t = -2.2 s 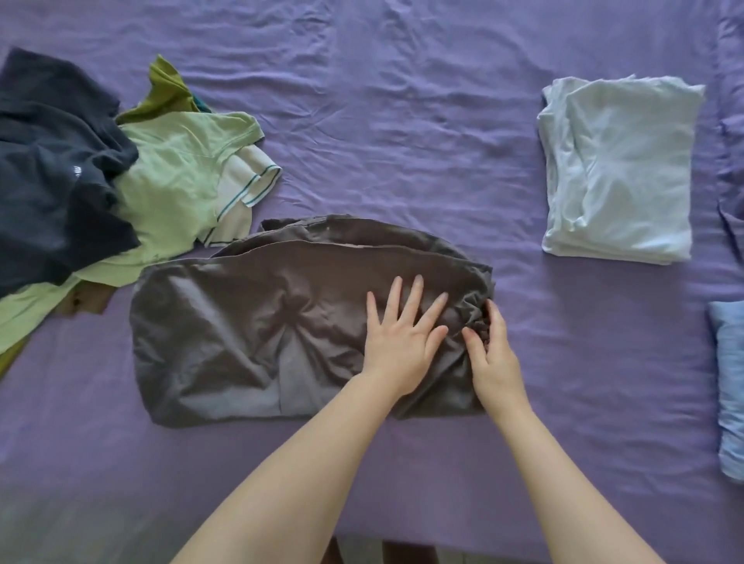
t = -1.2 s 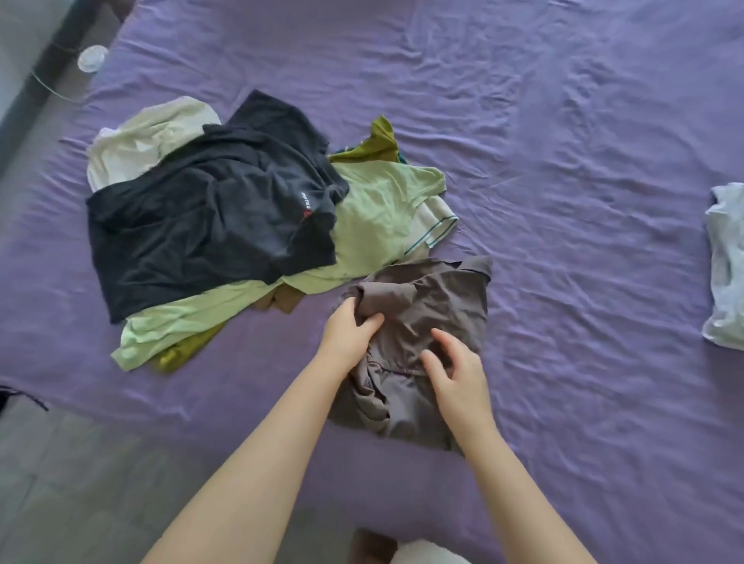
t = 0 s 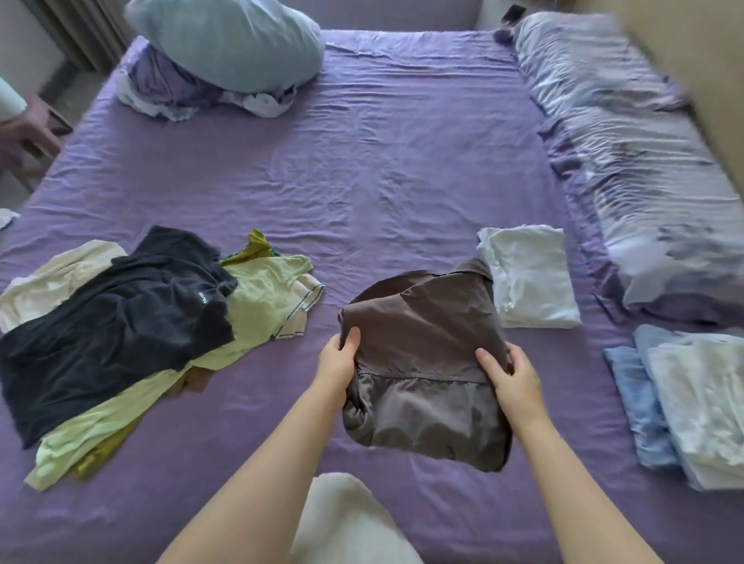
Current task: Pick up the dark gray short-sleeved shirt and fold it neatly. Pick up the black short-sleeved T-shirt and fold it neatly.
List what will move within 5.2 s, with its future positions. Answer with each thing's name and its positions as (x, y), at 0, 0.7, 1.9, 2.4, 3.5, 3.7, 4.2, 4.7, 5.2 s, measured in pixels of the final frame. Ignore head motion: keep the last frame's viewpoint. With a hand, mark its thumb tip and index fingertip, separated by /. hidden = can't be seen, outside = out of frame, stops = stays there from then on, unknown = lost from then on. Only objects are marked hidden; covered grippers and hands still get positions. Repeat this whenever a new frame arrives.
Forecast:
dark gray short-sleeved shirt: (427, 367) outside outside outside outside stops
left hand: (357, 327)/(358, 335) (685, 308)/(636, 316) outside/(728, 325) outside (583, 450)/(541, 434) (471, 500)/(435, 481) outside outside (165, 406)/(166, 413)
right hand: (476, 351)/(484, 345) outside outside outside (632, 439)/(624, 410) (523, 492)/(518, 457) (360, 555)/(364, 517) (311, 499)/(319, 476) (214, 374)/(235, 367)

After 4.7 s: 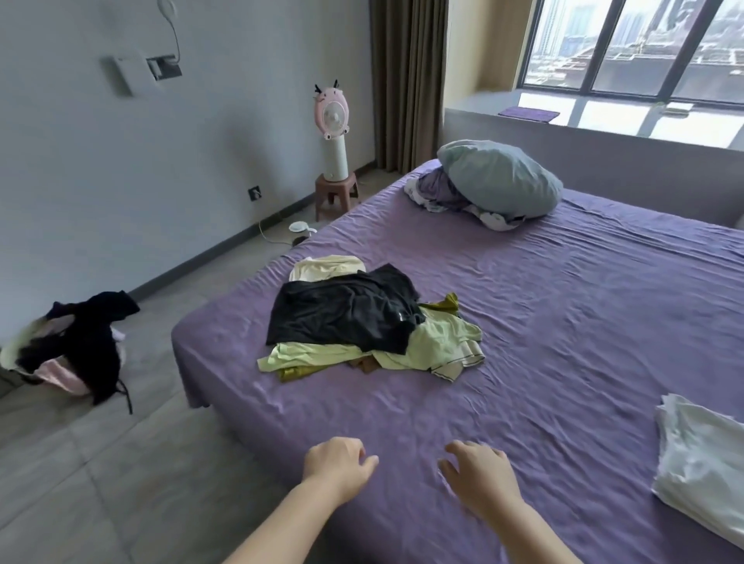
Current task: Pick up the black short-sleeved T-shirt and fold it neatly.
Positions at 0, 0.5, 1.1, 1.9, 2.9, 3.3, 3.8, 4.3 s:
black short-sleeved T-shirt: (345, 310) (345, 310) (345, 310) (338, 294) (469, 291) (501, 314) (475, 274) (421, 290)
left hand: (377, 453)/(361, 453) (374, 351)/(366, 358) (395, 303)/(395, 310) (395, 277)/(394, 280) (505, 203)/(505, 203) (512, 220)/(523, 220) (470, 136)/(476, 134) (368, 145)/(370, 149)
right hand: (441, 454)/(446, 451) (408, 350)/(418, 356) (411, 315)/(416, 318) (429, 305)/(428, 305) (519, 218)/(512, 210) (541, 213)/(548, 209) (554, 276)/(563, 291) (526, 276)/(536, 291)

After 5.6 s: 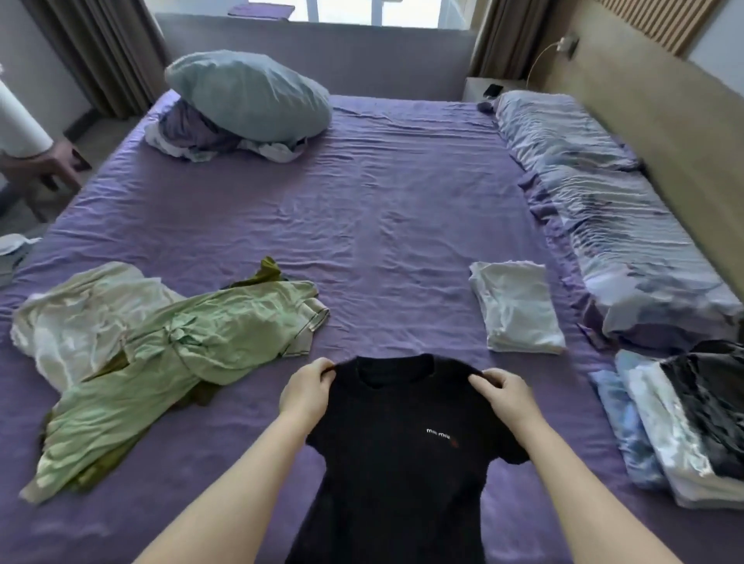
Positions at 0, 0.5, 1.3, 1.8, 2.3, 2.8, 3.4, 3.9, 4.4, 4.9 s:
black short-sleeved T-shirt: (401, 465) (402, 406) (386, 382) (387, 384) (392, 391) (388, 385) (377, 377) (386, 402) (389, 422) (393, 424)
left hand: (333, 369)/(335, 369) (340, 318)/(337, 316) (448, 364)/(447, 337) (456, 364)/(446, 325) (385, 372)/(382, 347) (313, 347)/(308, 320) (327, 324)/(322, 325) (351, 370)/(343, 340) (382, 488)/(386, 451) outside/(395, 551)
right hand: (469, 380)/(470, 389) (460, 332)/(456, 330) (466, 343)/(471, 345) (464, 358)/(474, 342) (420, 362)/(432, 340) (338, 373)/(342, 351) (347, 377)/(342, 362) (365, 409)/(373, 387) (408, 500)/(396, 465) outside/(419, 557)

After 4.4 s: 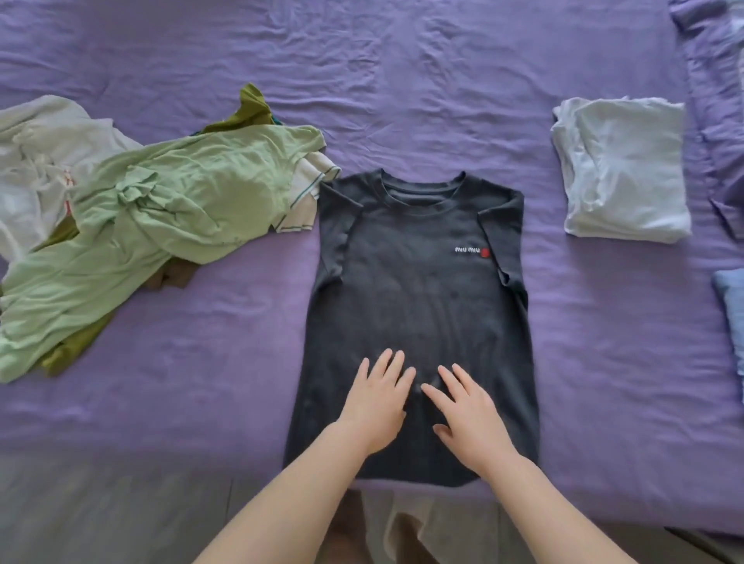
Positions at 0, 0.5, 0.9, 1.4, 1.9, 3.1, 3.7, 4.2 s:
black short-sleeved T-shirt: (416, 326) (421, 329) (421, 328) (432, 299) (426, 253) (427, 239) (420, 245) (391, 208)
left hand: (401, 403)/(410, 359) (428, 508)/(413, 472) (426, 470)/(415, 452) (402, 326)/(412, 326) (415, 226)/(406, 226) (326, 168)/(332, 171) (456, 227)/(459, 216) (415, 153)/(436, 175)
right hand: (433, 419)/(421, 377) (444, 519)/(441, 481) (450, 465)/(445, 454) (466, 336)/(467, 335) (467, 224)/(471, 230) (530, 189)/(523, 195) (499, 238)/(517, 234) (425, 216)/(435, 169)

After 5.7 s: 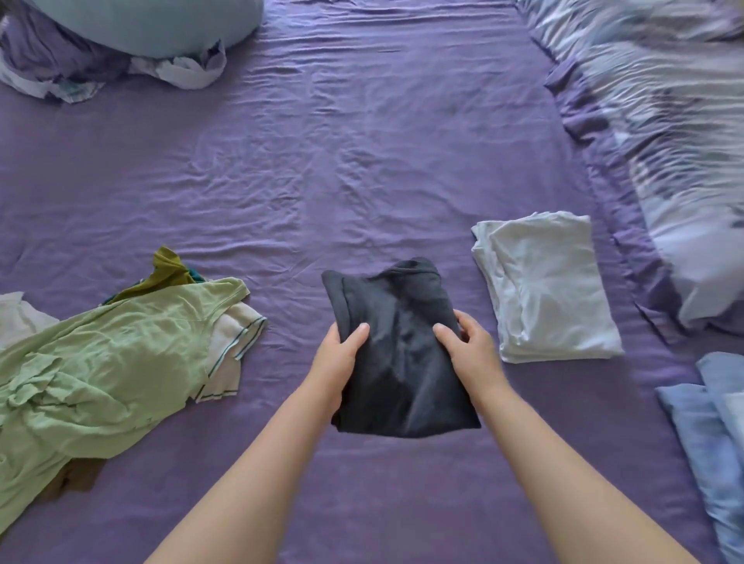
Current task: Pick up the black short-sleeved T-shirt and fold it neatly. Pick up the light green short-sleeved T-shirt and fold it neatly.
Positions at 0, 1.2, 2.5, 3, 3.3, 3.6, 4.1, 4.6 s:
black short-sleeved T-shirt: (400, 351) (583, 296) stops
light green short-sleeved T-shirt: (93, 378) (93, 378) (27, 426) outside outside hidden hidden hidden
left hand: (368, 326)/(366, 316) (419, 360)/(417, 351) (113, 336)/(111, 340) outside unknown
right hand: (434, 325)/(431, 314) (475, 339)/(475, 307) (194, 365)/(197, 329) outside unknown

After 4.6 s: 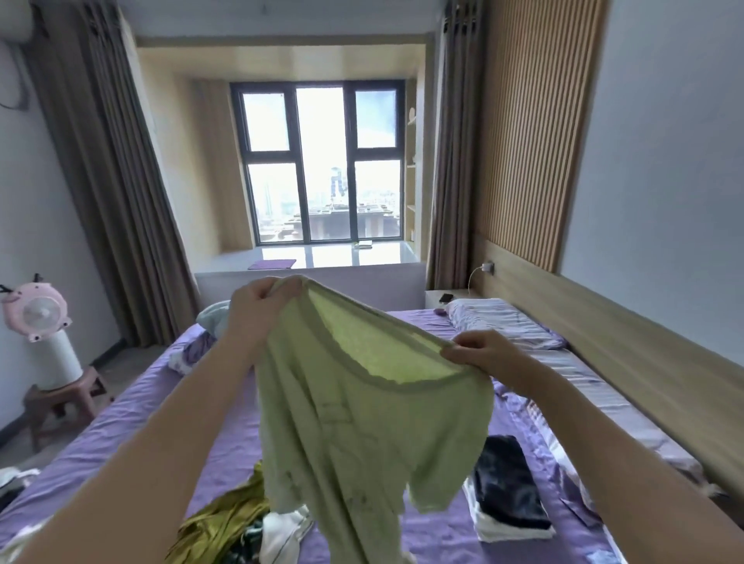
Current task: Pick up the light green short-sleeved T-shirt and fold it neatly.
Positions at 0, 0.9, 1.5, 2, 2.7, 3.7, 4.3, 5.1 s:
light green short-sleeved T-shirt: (360, 419) (300, 443) (337, 437) (354, 461) (383, 507) outside outside (340, 548)
left hand: (301, 277)/(297, 295) (203, 305)/(204, 305) (246, 315)/(225, 331) (248, 336)/(259, 332) (237, 396)/(241, 404) (194, 392)/(198, 390) (259, 563)/outside (266, 527)/(270, 514)
right hand: (438, 350)/(446, 364) (395, 335)/(397, 331) (436, 290)/(425, 293) (449, 323)/(442, 327) (454, 371)/(468, 395) (425, 427)/(416, 441) outside (326, 533)/(328, 516)

